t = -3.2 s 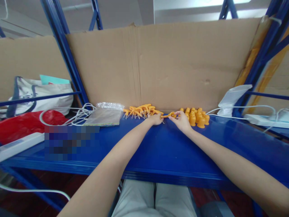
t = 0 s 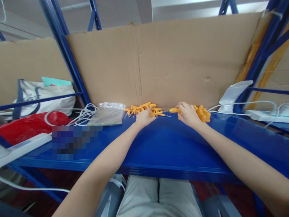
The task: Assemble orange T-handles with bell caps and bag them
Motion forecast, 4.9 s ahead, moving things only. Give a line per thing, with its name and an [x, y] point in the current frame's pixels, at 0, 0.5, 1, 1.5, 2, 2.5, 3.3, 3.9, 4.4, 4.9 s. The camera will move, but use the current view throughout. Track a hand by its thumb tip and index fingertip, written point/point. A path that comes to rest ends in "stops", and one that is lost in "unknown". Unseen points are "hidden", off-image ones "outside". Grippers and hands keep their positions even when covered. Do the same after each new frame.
orange T-handle corkscrew: [154, 112] [152, 110] [152, 110] [152, 110] [152, 109] [146, 105] [160, 105] [164, 111] stops
orange bell cap: [175, 110] [182, 106] [181, 118] [181, 119] [181, 119] [181, 119] [181, 119] [181, 119] [181, 116] [181, 116]
left hand: [154, 116]/[151, 109] [154, 115]/[150, 111] [154, 115]/[150, 111] [153, 115]/[150, 110] [153, 114]/[151, 112] [146, 110]/[149, 108] [161, 113]/[164, 106] [159, 111]/[158, 111] [134, 110]/[130, 106] [119, 118]/[115, 113]
right hand: [178, 112]/[175, 109] [181, 109]/[179, 102] [180, 115]/[181, 115] [180, 113]/[181, 116] [181, 113]/[180, 115] [180, 115]/[178, 116] [177, 122]/[175, 121] [177, 121]/[174, 119] [171, 124]/[165, 122] [171, 124]/[165, 122]

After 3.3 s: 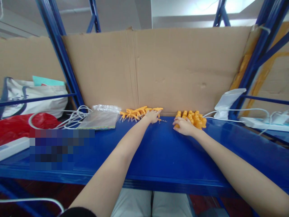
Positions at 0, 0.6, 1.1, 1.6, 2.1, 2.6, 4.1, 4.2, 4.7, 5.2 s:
orange T-handle corkscrew: [157, 110] [160, 116] [160, 116] [160, 116] [160, 116] [160, 116] [160, 116] [160, 116] [161, 116] [156, 110]
left hand: [157, 117]/[161, 110] [155, 115]/[155, 115] [130, 114]/[126, 110] [113, 122]/[110, 117] [139, 116]/[136, 108] [147, 128]/[148, 124] [156, 127]/[161, 122] [157, 124]/[162, 120] [161, 117]/[162, 118] [155, 103]/[155, 104]
right hand: [174, 127]/[172, 126] [173, 127]/[171, 124] [167, 130]/[162, 127] stops

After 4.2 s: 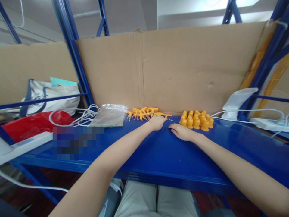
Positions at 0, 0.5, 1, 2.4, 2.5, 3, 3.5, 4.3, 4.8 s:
orange T-handle corkscrew: [166, 115] [167, 115] [162, 110] [153, 123] [153, 123] [153, 125] [154, 125] [155, 122] [158, 123]
orange bell cap: [183, 121] [183, 121] [183, 121] [183, 121] [183, 121] [183, 122] [174, 125] [173, 123] [175, 122]
left hand: [163, 123]/[167, 119] [167, 117]/[167, 118] [160, 103]/[160, 104] [155, 118]/[152, 122] [155, 121]/[153, 124] [156, 122]/[153, 125] [156, 123]/[153, 124] [156, 124]/[154, 125] [158, 125]/[158, 126]
right hand: [171, 129]/[166, 128] [171, 129]/[166, 129] [171, 130]/[166, 128] [172, 129]/[166, 128] [172, 129]/[167, 129] [183, 120]/[182, 118] [172, 125]/[172, 116] [172, 126]/[172, 126] [176, 123]/[175, 122]

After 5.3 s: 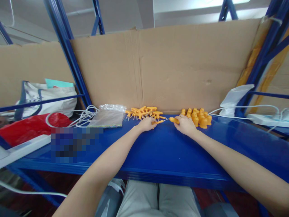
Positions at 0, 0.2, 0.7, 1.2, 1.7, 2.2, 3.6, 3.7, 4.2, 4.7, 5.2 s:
left hand: [156, 124]/[157, 125] [156, 123]/[156, 124] [154, 122]/[155, 122] [154, 121]/[155, 122] [158, 120]/[159, 117] [157, 121]/[159, 121] stops
right hand: [175, 122]/[175, 121] [176, 121]/[175, 119] [176, 121]/[174, 119] [175, 121]/[173, 119] [173, 121]/[170, 115] [172, 121]/[170, 113] [171, 118]/[174, 122] [171, 115]/[175, 123] [172, 116]/[172, 117] [172, 114]/[174, 121] [171, 116]/[174, 121]

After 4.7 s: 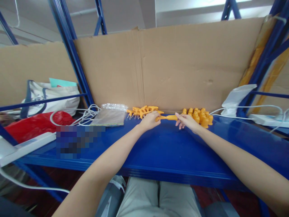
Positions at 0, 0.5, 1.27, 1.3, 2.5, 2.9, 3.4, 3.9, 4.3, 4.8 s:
orange T-handle corkscrew: [159, 118] [159, 118] [159, 118] [159, 118] [160, 118] [160, 118] [160, 118] [169, 111] [171, 114] [174, 114]
orange bell cap: [172, 118] [171, 118] [172, 118] [172, 118] [171, 117] [172, 117] [171, 118] [180, 112] [177, 117] [177, 118]
left hand: [158, 120]/[160, 119] [158, 120]/[160, 119] [158, 120]/[160, 120] [158, 120]/[160, 120] [159, 120]/[160, 120] [159, 120]/[160, 120] [158, 120]/[159, 120] [159, 121]/[163, 115] [161, 126]/[163, 122] [161, 126]/[163, 125]
right hand: [173, 113]/[175, 120] [172, 115]/[175, 121] [173, 115]/[177, 121] [173, 115]/[177, 121] [172, 117]/[172, 115] [173, 118]/[174, 117] [172, 119]/[173, 120] [178, 114]/[178, 110] [178, 117]/[175, 116] [178, 119]/[173, 118]

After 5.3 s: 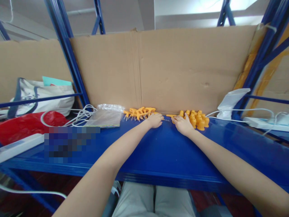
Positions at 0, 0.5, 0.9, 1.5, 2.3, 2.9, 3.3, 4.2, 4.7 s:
orange T-handle corkscrew: [159, 119] [159, 115] [155, 110] [154, 110] [158, 124] [159, 125] [159, 124] [158, 125] [157, 122]
orange bell cap: hidden hidden hidden hidden [181, 121] [176, 124] [174, 123] [173, 122] [170, 122]
left hand: [161, 122]/[163, 119] [159, 116]/[162, 117] [155, 108]/[156, 108] [155, 108]/[155, 109] [159, 119]/[159, 120] [162, 126]/[161, 126] [161, 126]/[161, 126] [158, 127]/[158, 121] [158, 124]/[158, 121]
right hand: [175, 121]/[170, 119] [178, 119]/[176, 112] [180, 121]/[179, 116] [180, 120]/[179, 116] [181, 117]/[182, 116] [175, 119]/[175, 117] [172, 125]/[172, 124] [175, 123]/[170, 117] [172, 123]/[167, 117]

